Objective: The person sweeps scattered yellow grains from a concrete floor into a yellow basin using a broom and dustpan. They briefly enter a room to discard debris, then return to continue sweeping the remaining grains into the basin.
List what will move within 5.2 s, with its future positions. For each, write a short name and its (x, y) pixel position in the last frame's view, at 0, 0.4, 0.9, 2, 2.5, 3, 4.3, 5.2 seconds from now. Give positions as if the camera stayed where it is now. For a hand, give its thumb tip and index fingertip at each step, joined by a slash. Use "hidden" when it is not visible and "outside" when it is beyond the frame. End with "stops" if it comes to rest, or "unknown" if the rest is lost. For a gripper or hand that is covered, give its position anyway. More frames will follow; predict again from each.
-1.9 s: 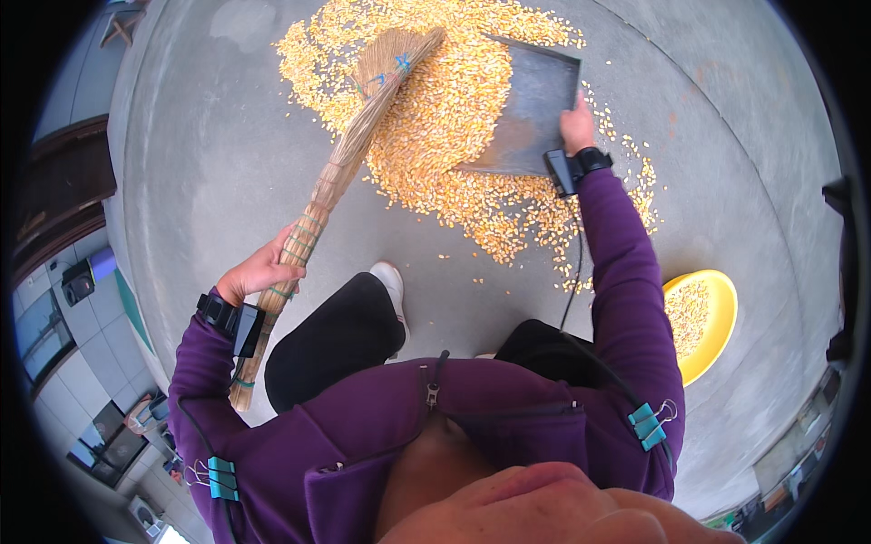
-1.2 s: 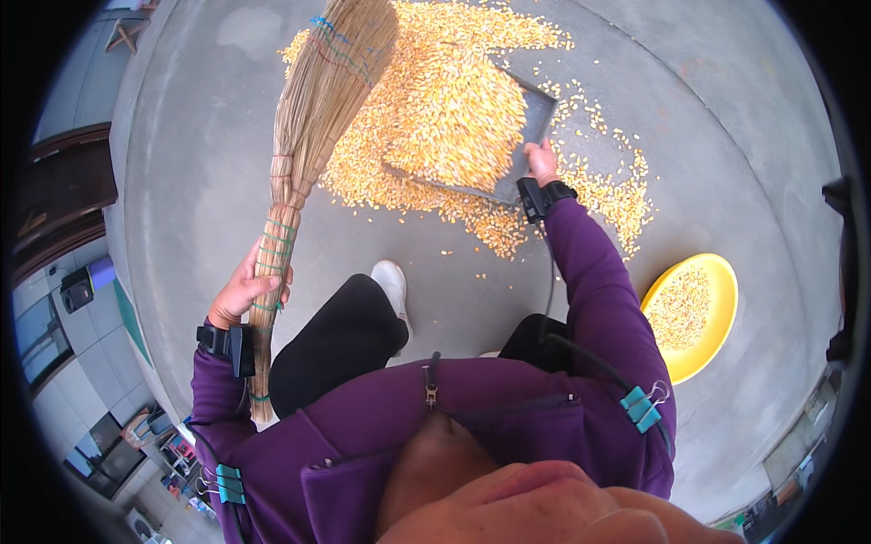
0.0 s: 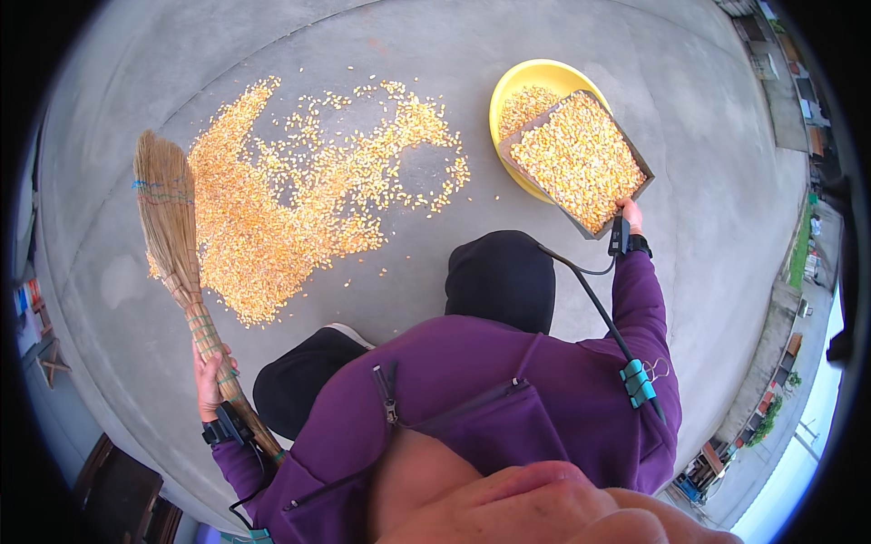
straw hand broom: (188, 296) (189, 301) (188, 308) (251, 337) (237, 316) (206, 348) (190, 330) (189, 359)
rusty metal dustpan: (577, 162) (584, 160) (605, 123) (340, 236) (267, 226) (272, 226) (475, 162) (432, 106)
left hand: (217, 353)/(207, 331) (213, 349)/(204, 331) (215, 353)/(201, 332) (292, 400)/(277, 381) (265, 403)/(253, 376) (238, 401)/(235, 386) (231, 371)/(224, 368) (225, 384)/(215, 379)
right hand: (619, 199)/(618, 198) (622, 162)/(620, 169) (654, 108)/(655, 112) (379, 226)/(392, 198) (289, 213)/(292, 197) (314, 207)/(315, 197) (512, 168)/(514, 175) (480, 80)/(479, 75)

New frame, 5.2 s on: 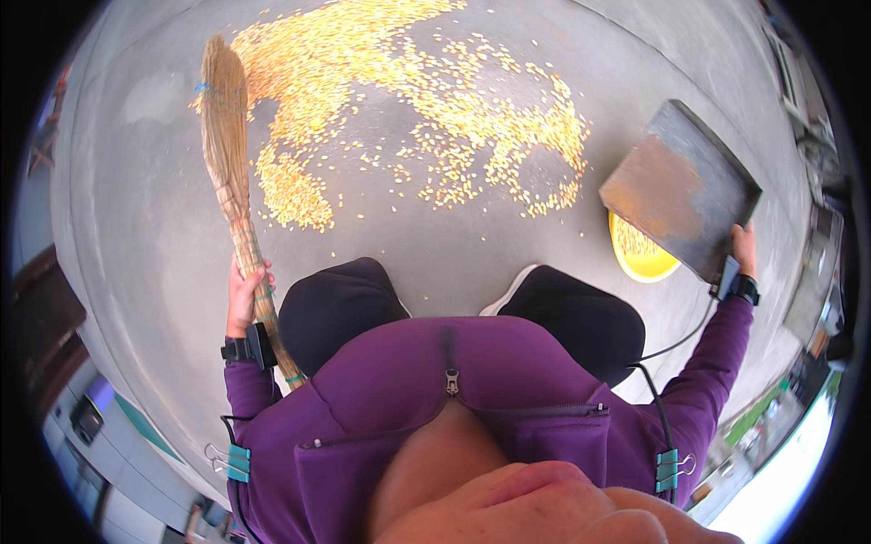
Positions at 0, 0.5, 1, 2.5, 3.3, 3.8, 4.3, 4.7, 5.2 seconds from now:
straw hand broom: (235, 204) (205, 222) (208, 209) (227, 312) (225, 309) (235, 329) (220, 337) (219, 339) (211, 298)
rusty metal dustpan: (682, 188) (591, 46) outside (576, 180) (729, 363) (769, 359) (735, 141) (650, 162) (492, 133)
left hand: (261, 269)/(251, 246) (234, 249)/(214, 232) (232, 250)/(216, 221) (272, 374)/(256, 340) (259, 374)/(247, 343) (262, 376)/(250, 343) (254, 381)/(235, 353) (250, 374)/(231, 351) (247, 329)/(225, 307)
right hand: (735, 227)/(736, 218) (655, 87)/(656, 84) outside (653, 225)/(655, 209) (745, 408)/(754, 403) (795, 407)/(817, 396) (796, 157)/(806, 133) (721, 182)/(736, 154) (587, 141)/(613, 107)

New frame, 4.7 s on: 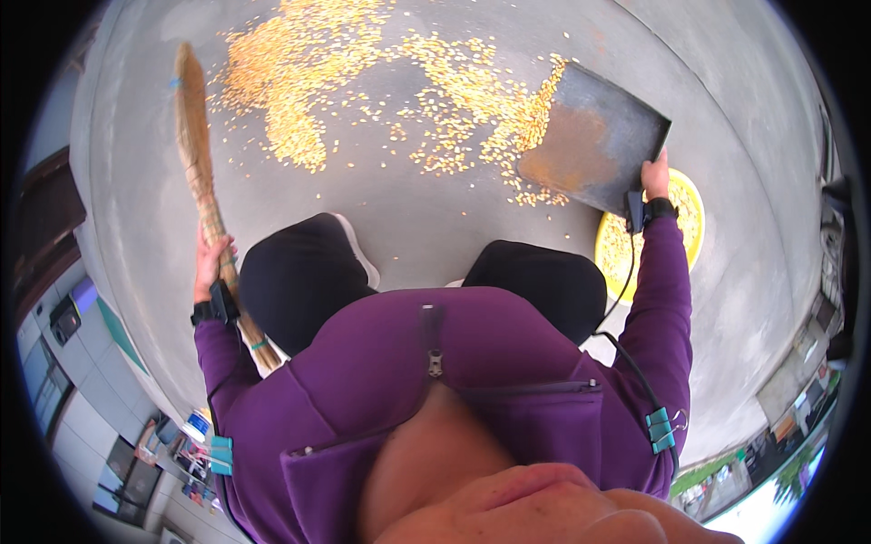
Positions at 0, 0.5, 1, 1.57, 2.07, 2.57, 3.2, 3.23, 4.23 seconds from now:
straw hand broom: (205, 197) (206, 165) (219, 152) (232, 131) (187, 199) (235, 192) (231, 204) (226, 207) (155, 240)
rusty metal dustpan: (595, 139) (483, 89) (343, 62) (327, 67) (407, 125) (381, 147) (327, 100) (329, 97) (681, 298)
left hand: (225, 236)/(209, 217) (229, 203)/(212, 182) (224, 212)/(219, 177) (226, 239)/(223, 195) (205, 244)/(191, 217) (244, 277)/(236, 241) (236, 294)/(234, 256) (231, 296)/(230, 257) (185, 308)/(181, 282)
right hand: (649, 159)/(664, 143) (550, 105)/(573, 88) (394, 49)/(418, 26) (359, 78)/(374, 67) (466, 139)/(468, 123) (432, 164)/(450, 144) (361, 118)/(369, 104) (366, 117)/(374, 105) (697, 371)/(697, 366)

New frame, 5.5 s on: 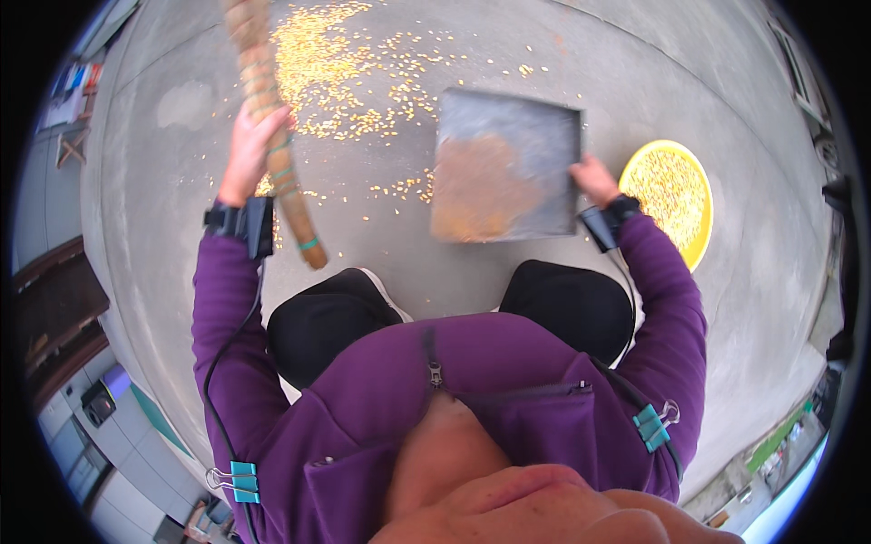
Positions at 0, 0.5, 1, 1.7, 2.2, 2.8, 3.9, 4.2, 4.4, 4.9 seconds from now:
straw hand broom: (259, 75) (416, 52) outside outside (444, 86) (606, 58) (498, 158) (589, 153) (500, 168) (467, 231)
rusty metal dustpan: (508, 167) (463, 194) (457, 182) (465, 197) (381, 203) (213, 278) (151, 227) (156, 216) (157, 217) (153, 191)
left hand: (286, 111)/(283, 102) (452, 105)/(443, 102) (455, 128)/(445, 105) (427, 151)/(429, 152) (328, 208)/(327, 203) (154, 314)/(149, 321) (111, 270)/(109, 273) (111, 264)/(111, 263) (112, 262)/(112, 261) (103, 246)/(104, 246)
right hand: (577, 168)/(579, 161) (498, 153)/(498, 143) (547, 94)/(555, 69) (508, 37)/(508, 15) (567, 157)/(546, 117) (670, 220)/(684, 163) (484, 392)/(531, 314) (545, 267)/(587, 239) (445, 304)/(491, 270) (428, 461)/(478, 402)

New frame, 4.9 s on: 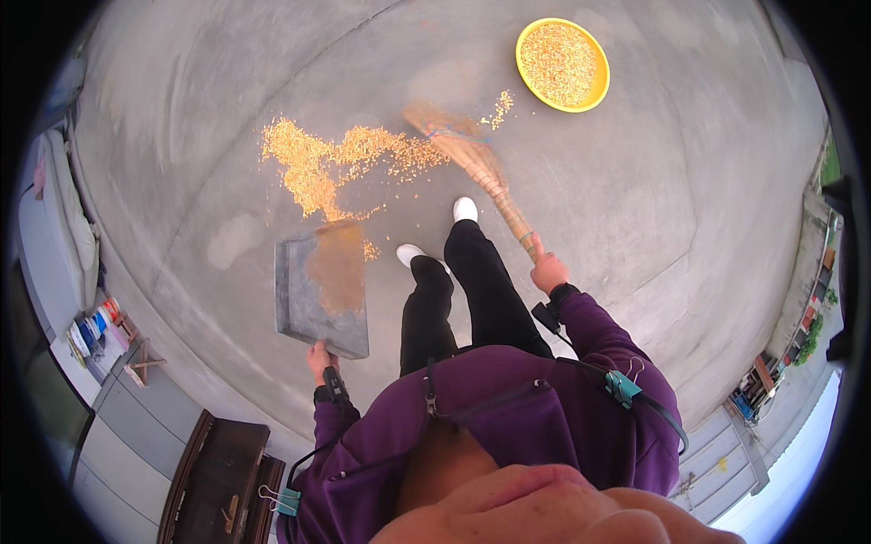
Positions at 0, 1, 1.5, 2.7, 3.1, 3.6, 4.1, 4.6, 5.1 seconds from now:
straw hand broom: (487, 180) (402, 222) (427, 209) (349, 200) (262, 116) (310, 131) (344, 159) (307, 153) (300, 158)
rusty metal dustpan: (323, 288) (302, 310) (286, 322) (305, 330) (309, 330) (340, 318) (352, 321) (388, 322) (425, 329)
left hand: (322, 340)/(320, 341) (301, 354)/(299, 354) (293, 365)/(291, 363) (317, 368)/(316, 367) (330, 363)/(331, 364) (369, 347)/(370, 345) (383, 347)/(384, 347) (423, 341)/(425, 338) (462, 333)/(462, 330)
right hand: (539, 267)/(538, 233) (419, 293)/(431, 263) (461, 296)/(470, 262) (420, 262)/(410, 226) (314, 115)/(298, 103) (364, 114)/(349, 107) (420, 130)/(392, 122) (372, 94)/(336, 100) (327, 99)/(306, 112)

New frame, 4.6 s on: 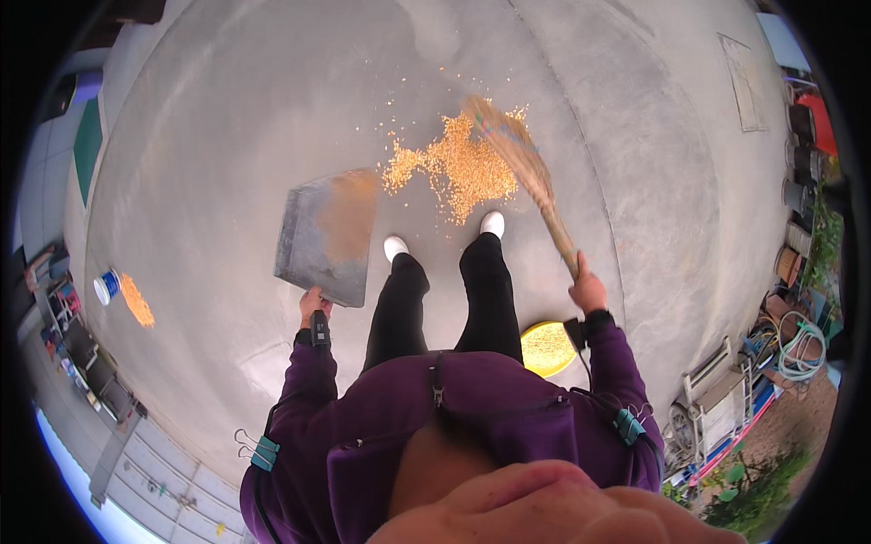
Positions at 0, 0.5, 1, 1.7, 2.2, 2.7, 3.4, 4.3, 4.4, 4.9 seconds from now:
straw hand broom: (539, 190) (531, 167) (492, 121) (448, 111) (450, 180) (390, 194) (426, 234) (472, 236) (485, 240) (485, 257)
rusty metal dustpan: (328, 237) (324, 276) (331, 282) (338, 301) (325, 293) (296, 297) (308, 280) (310, 280) (313, 282) (325, 290)
left hand: (318, 287)/(318, 284) (334, 325)/(335, 321) (347, 330)/(347, 327) (359, 341)/(360, 338) (344, 333)/(346, 331) (311, 339)/(311, 336) (318, 327)/(319, 325) (315, 331)/(314, 326) (317, 334)/(316, 328) (327, 344)/(325, 338)
right hand: (577, 286)/(582, 251) (583, 231)/(577, 199) (556, 164)/(544, 141) (502, 125)/(494, 115) (524, 239)/(514, 206) (417, 234)/(418, 231) (458, 299)/(461, 283) (490, 294)/(492, 279) (504, 301)/(504, 285) (526, 296)/(524, 287)

